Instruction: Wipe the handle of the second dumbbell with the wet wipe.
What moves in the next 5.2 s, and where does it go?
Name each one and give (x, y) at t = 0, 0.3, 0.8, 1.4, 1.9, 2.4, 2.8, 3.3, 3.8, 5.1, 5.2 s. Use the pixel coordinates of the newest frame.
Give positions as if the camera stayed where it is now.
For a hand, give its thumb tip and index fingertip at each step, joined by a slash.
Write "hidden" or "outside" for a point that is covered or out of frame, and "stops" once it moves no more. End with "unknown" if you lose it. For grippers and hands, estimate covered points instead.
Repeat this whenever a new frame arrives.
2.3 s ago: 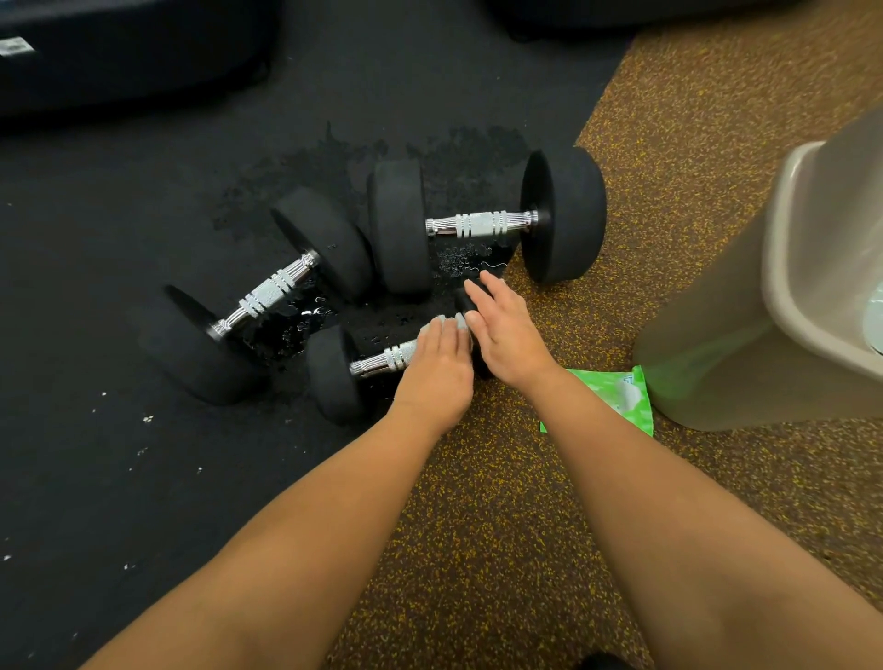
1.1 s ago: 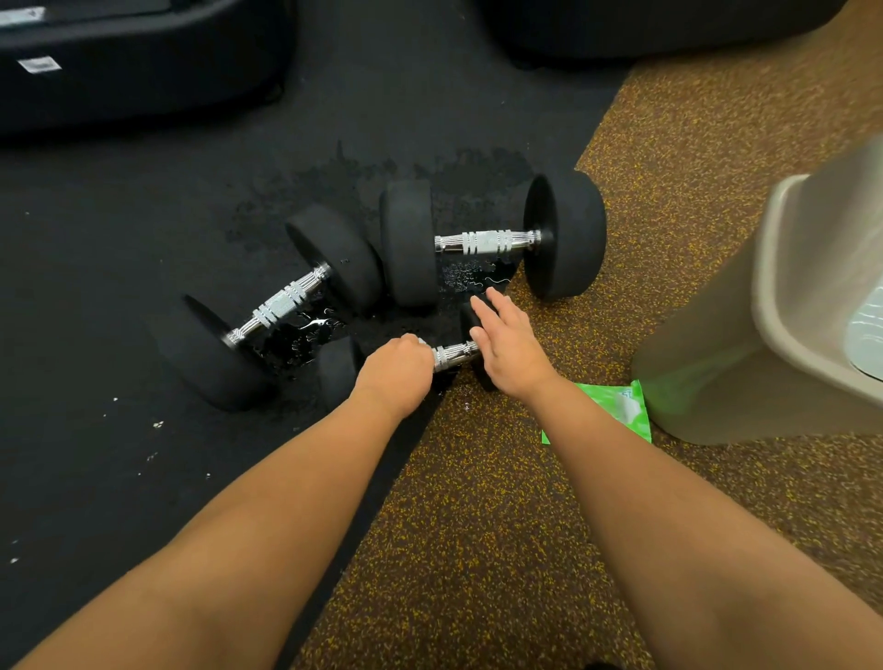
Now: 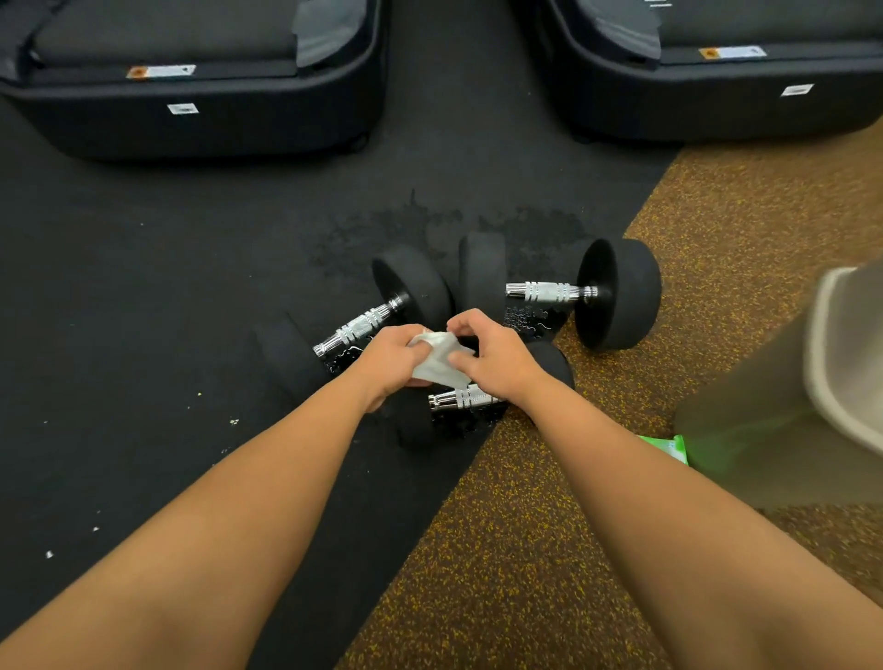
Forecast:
white wet wipe: (440, 359) (406, 352) (361, 320) (329, 312) (343, 310) (333, 333) (334, 331) (339, 330) (348, 329) (334, 335) (336, 338)
left hand: (425, 350)/(440, 352) (399, 330)/(403, 331) (356, 330)/(355, 297) (314, 309)/(322, 289) (300, 310)/(293, 309) (287, 312)/(289, 315) stops
right hand: (454, 357)/(449, 327) (426, 344)/(428, 334) (363, 342)/(370, 325) (349, 336)/(349, 333) (352, 315)/(357, 317) (354, 342)/(340, 336) (350, 344)/(338, 321) (358, 354)/(330, 326) (374, 357)/(339, 328) (353, 370)/(325, 350) (356, 362)/(327, 347)

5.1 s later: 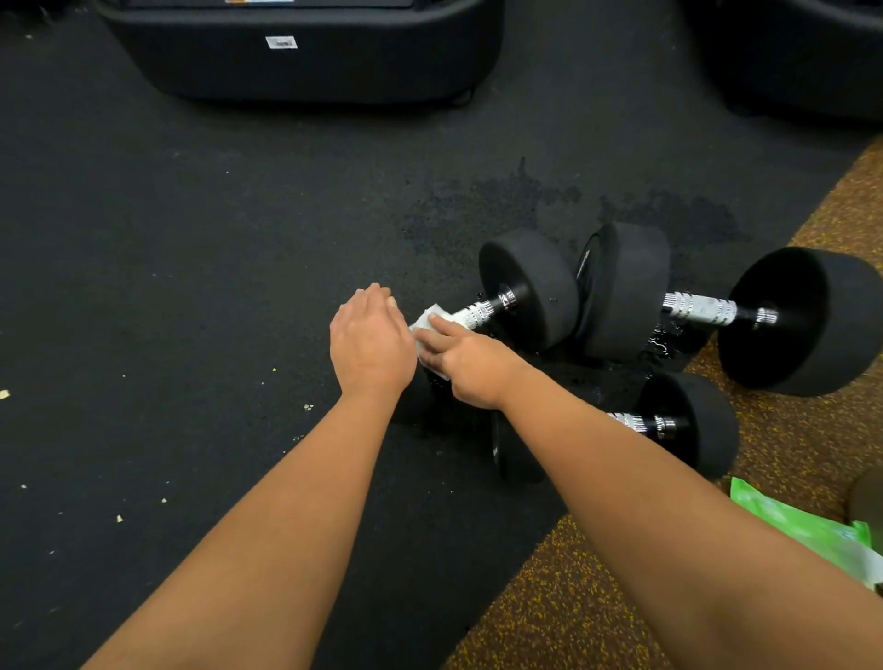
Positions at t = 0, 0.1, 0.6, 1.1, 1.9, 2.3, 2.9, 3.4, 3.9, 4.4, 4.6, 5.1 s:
right hand: (449, 374)/(417, 344) (454, 365)/(420, 341) (431, 353)/(415, 335) (441, 362)/(406, 329) (473, 356)/(433, 329) (461, 359)/(418, 344) (463, 361)/(430, 337) (455, 363)/(431, 344) (454, 350)/(424, 322) (452, 335)/(430, 303) (438, 350)/(416, 321) (424, 345)/(421, 336)

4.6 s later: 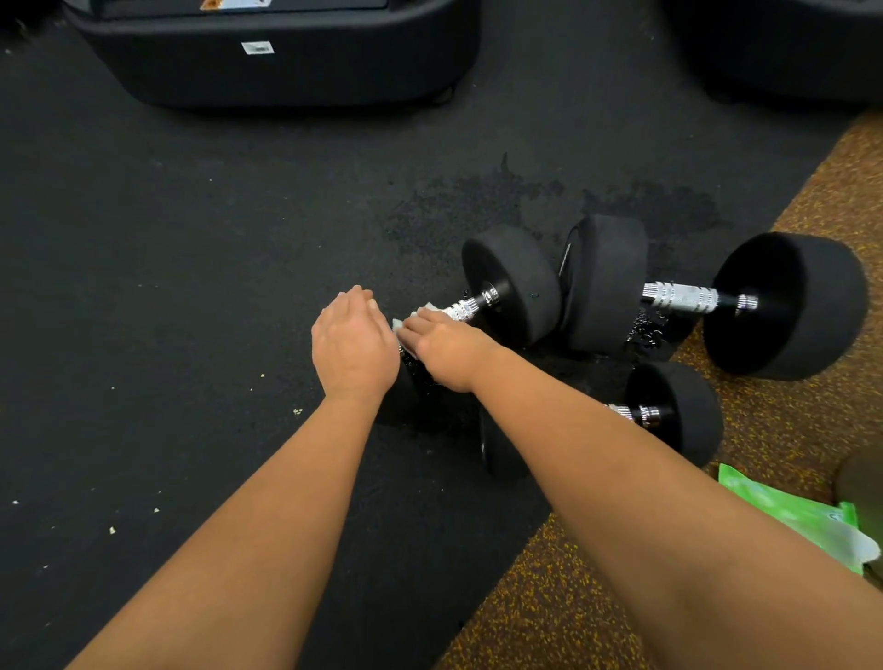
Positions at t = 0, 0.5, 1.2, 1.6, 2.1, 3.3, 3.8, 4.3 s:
white wet wipe: (411, 325) (414, 327) (418, 330) (413, 325) (431, 328) (475, 248) (443, 261) (460, 298)
left hand: (363, 303)/(366, 300) (366, 304)/(368, 301) (369, 303)/(370, 304) (366, 302)/(367, 305) (368, 302)/(368, 303) (490, 248)/(486, 260) (428, 268)/(430, 270) (454, 325)/(458, 320)
right hand: (423, 350)/(400, 321) (408, 344)/(406, 336) (449, 360)/(408, 345) (436, 358)/(401, 336) (464, 354)/(422, 340) (493, 301)/(458, 273) (521, 289)/(505, 245) (527, 295)/(516, 241)

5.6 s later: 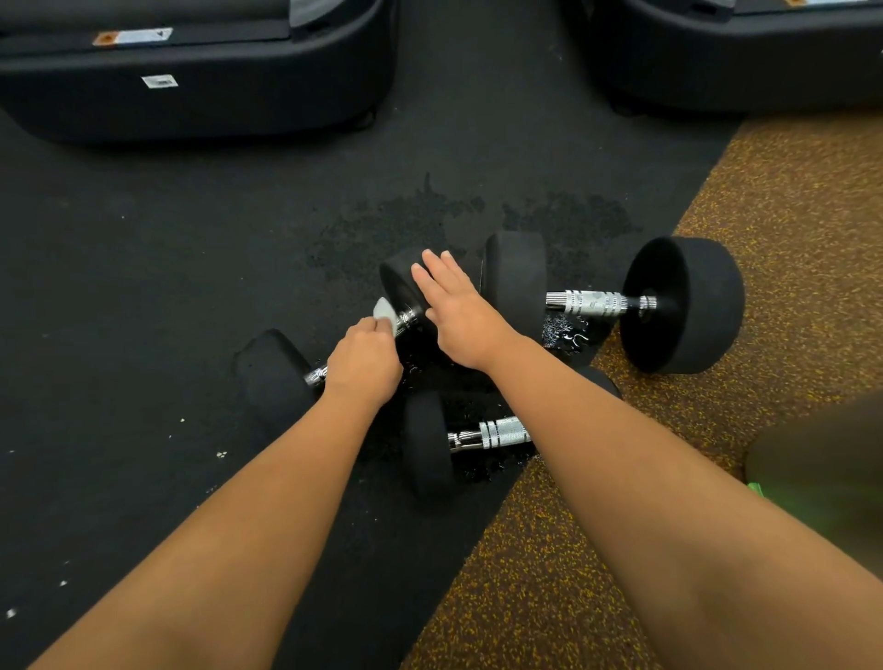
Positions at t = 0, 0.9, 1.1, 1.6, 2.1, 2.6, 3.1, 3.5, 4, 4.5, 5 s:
left hand: (382, 353)/(382, 332) (382, 347)/(379, 337) (392, 344)/(390, 337) (382, 350)/(373, 341) (387, 357)/(380, 335) (385, 321)/(385, 324) (383, 357)/(382, 325) (403, 354)/(405, 326) (398, 355)/(402, 333) (371, 347)/(376, 335) (385, 362)/(384, 318)

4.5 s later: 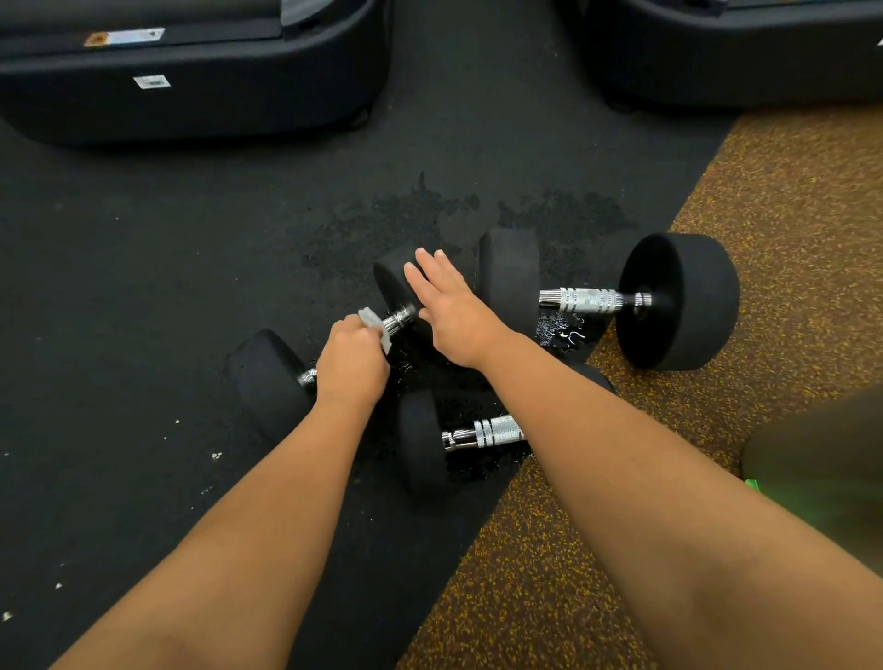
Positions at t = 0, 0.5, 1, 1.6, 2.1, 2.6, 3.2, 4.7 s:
white wet wipe: (374, 326) (377, 319) (388, 316) (392, 312) (377, 315) (375, 317) (372, 319) (385, 313)
left hand: (365, 346)/(370, 334) (380, 361)/(378, 317) (386, 350)/(388, 301) (390, 347)/(394, 314) (374, 341)/(377, 329) (370, 334)/(372, 325) (363, 344)/(374, 324) (392, 355)/(396, 312)

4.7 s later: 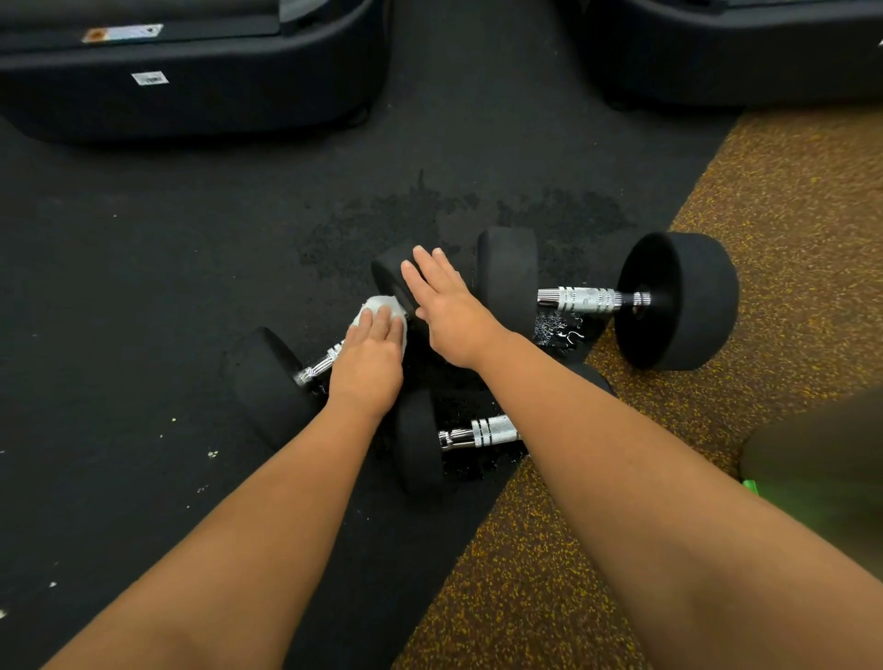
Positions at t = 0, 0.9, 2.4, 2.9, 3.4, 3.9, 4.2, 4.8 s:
left hand: (390, 354)/(394, 311) (385, 358)/(398, 328) (365, 351)/(373, 329) (377, 340)/(388, 318) (391, 338)/(396, 319) (383, 339)/(384, 325) (379, 353)/(385, 323) (385, 362)/(392, 324)

